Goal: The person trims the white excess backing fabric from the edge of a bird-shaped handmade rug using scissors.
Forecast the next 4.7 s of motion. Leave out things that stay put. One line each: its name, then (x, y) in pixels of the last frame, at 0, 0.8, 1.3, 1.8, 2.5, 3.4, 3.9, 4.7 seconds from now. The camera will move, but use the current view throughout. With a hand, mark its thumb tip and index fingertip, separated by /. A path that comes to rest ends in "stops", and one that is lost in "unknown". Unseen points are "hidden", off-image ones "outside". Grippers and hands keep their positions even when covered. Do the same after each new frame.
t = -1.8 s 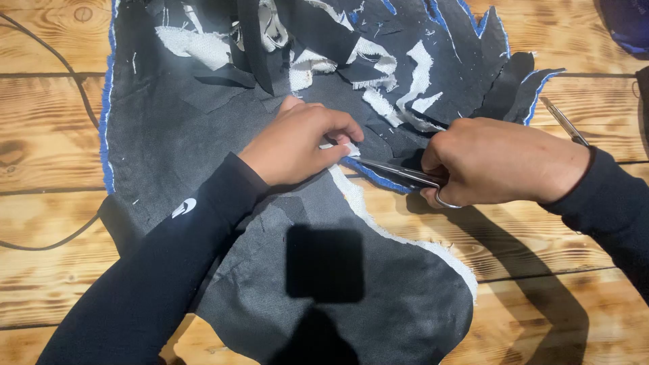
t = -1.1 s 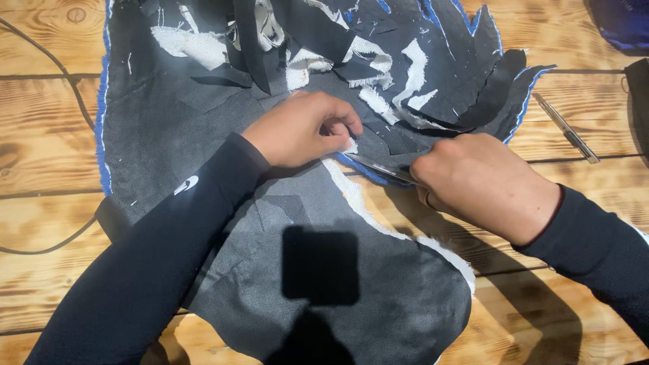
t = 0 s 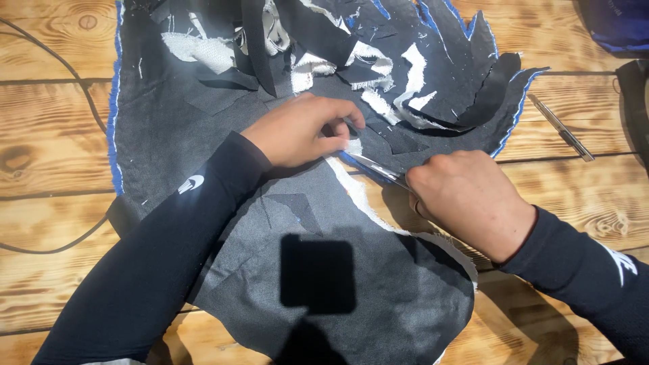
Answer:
left hand: (341, 143)/(358, 127) (348, 143)/(361, 123) (346, 140)/(361, 122) (349, 141)/(362, 122) (348, 139)/(361, 118) (340, 146)/(359, 120) (342, 138)/(359, 114) (345, 139)/(356, 110)
right hand: (419, 196)/(431, 194) (417, 206)/(429, 197) (424, 195)/(433, 193) (421, 203)/(430, 192) (418, 207)/(426, 194) (414, 207)/(423, 194) (414, 203)/(426, 195) (403, 205)/(422, 196)

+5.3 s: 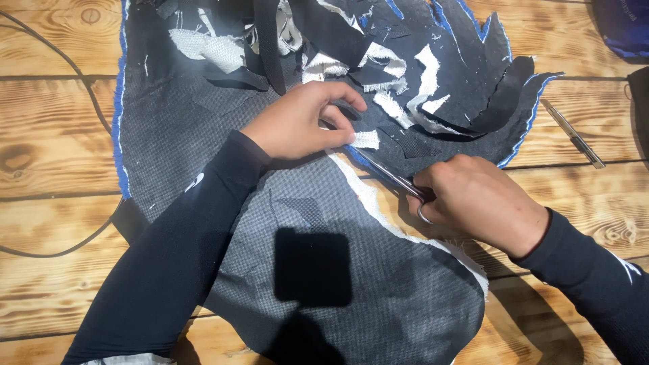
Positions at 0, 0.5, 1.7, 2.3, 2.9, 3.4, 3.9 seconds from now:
right hand: (407, 204)/(420, 195) (404, 210)/(418, 193) (414, 201)/(423, 195) (416, 203)/(428, 195) (419, 187)/(435, 183) (417, 202)/(425, 193) (413, 196)/(425, 188)

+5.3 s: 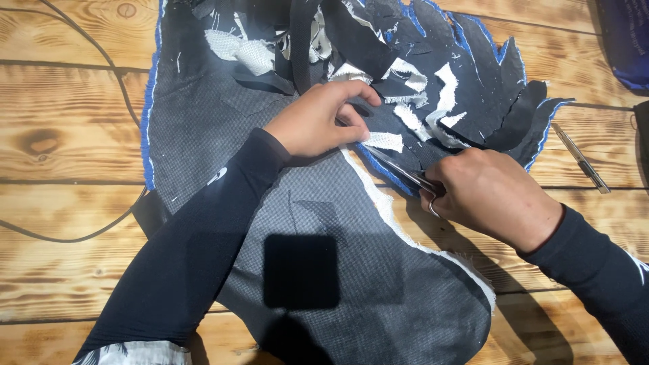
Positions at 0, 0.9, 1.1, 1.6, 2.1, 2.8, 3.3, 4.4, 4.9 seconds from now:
metal scissors: (415, 178) (411, 176) (411, 175) (411, 177) (409, 174) (407, 171) (406, 170) (408, 165) (402, 160)
white backing fabric strip: (383, 141) (383, 137) (382, 137) (380, 140) (381, 135) (381, 134) (380, 126) stops
left hand: (365, 133)/(377, 102) (363, 129)/(375, 97) (362, 130)/(374, 98) (357, 128)/(374, 97) (359, 128)/(372, 93) (358, 127)/(372, 90) (358, 124)/(368, 88) (359, 122)/(368, 84) (358, 121)/(368, 81)
right hand: (422, 203)/(434, 192) (419, 198)/(429, 189) (427, 188)/(438, 186) (419, 201)/(429, 194) (427, 188)/(439, 186) (421, 186)/(433, 181) (416, 189)/(428, 183) (418, 179)/(429, 175) (419, 174)/(437, 177)

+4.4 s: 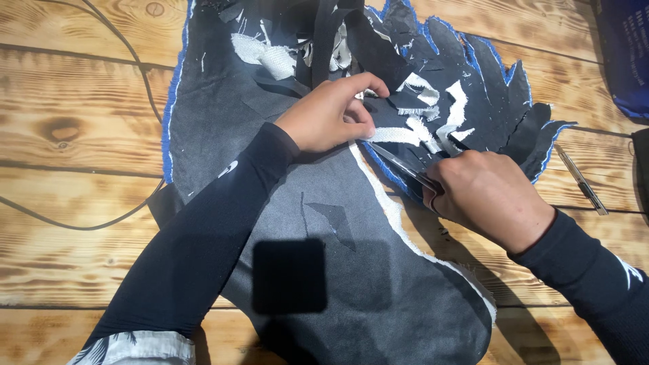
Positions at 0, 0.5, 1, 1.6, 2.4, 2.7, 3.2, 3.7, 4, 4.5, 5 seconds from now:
metal scissors: (418, 176) (412, 170) (412, 171) (407, 165) (403, 167) (423, 181) (411, 179) (400, 176) stops
white backing fabric strip: (393, 135) (391, 135) (390, 129) (386, 119) (380, 112) (367, 106) (368, 139) (348, 118) (350, 113) (352, 114) (356, 148)
left hand: (374, 130)/(385, 95) (373, 130)/(385, 93) (372, 127)/(385, 90) (368, 121)/(379, 82) (365, 127)/(376, 86) (361, 135)/(367, 125) (358, 136)/(363, 129) (355, 131)/(355, 124) (357, 128)/(355, 123) (359, 125)/(353, 124) (355, 146)/(357, 135)
right hand: (428, 191)/(438, 187) (428, 185)/(446, 190) (426, 186)/(449, 187) (429, 181)/(446, 188) (424, 186)/(435, 192) (416, 210)/(444, 199) (403, 199)/(432, 212) (406, 185)/(412, 213) (404, 182)/(410, 210) (405, 183)/(412, 213) (406, 188)/(415, 216)

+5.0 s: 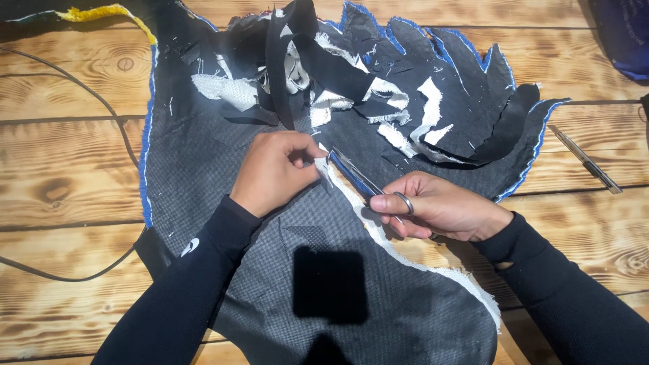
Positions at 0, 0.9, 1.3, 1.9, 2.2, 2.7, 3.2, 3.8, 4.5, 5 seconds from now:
white backing fabric strip: (322, 167) (315, 149) (315, 139) (317, 136) (318, 136) (325, 124) (359, 113) (370, 119) stops
left hand: (321, 166)/(321, 154) (320, 154)/(320, 146) (318, 151)/(317, 148) (319, 147)/(318, 143) (319, 148)/(318, 144) (324, 144)/(320, 143) (349, 130)/(344, 125) (357, 132)/(355, 128) (364, 120)/(359, 121) (369, 121)/(363, 124)
right hand: (376, 200)/(392, 227) (374, 199)/(393, 225) (376, 199)/(391, 224) (376, 197)/(393, 225) (376, 197)/(389, 223) (373, 212)/(396, 236) (362, 226)/(411, 236) (357, 226)/(403, 235) (356, 217)/(384, 243) (355, 218)/(384, 240)

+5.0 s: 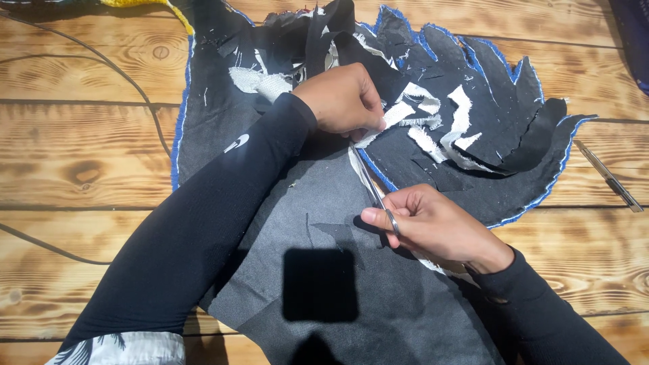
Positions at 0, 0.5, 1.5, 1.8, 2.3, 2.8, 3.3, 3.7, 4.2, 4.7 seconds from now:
metal scissors: (378, 199) (379, 197) (376, 197) (376, 197) (379, 198) (380, 197) (381, 196) (385, 204) (408, 220) (407, 204)
white backing fabric strip: (386, 122) (388, 118) (391, 117) (392, 117) (393, 118) (394, 121) (394, 124) (391, 126) (382, 140) (385, 145)
left hand: (382, 127)/(376, 129) (383, 122)/(373, 127) (386, 119)/(376, 125) (388, 118)/(377, 125) (387, 119)/(378, 124) (389, 123)/(379, 128) (394, 124)/(386, 127) (391, 128)/(383, 131) (349, 158)/(348, 151) (355, 147)/(351, 145)
right hand: (366, 216)/(393, 240) (366, 213)/(397, 243) (365, 216)/(394, 240) (363, 219)/(402, 238) (368, 223)/(403, 238) (366, 217)/(402, 237) (368, 215)/(395, 237) (376, 225)/(406, 243) (407, 257)/(459, 251) (406, 238)/(429, 216)

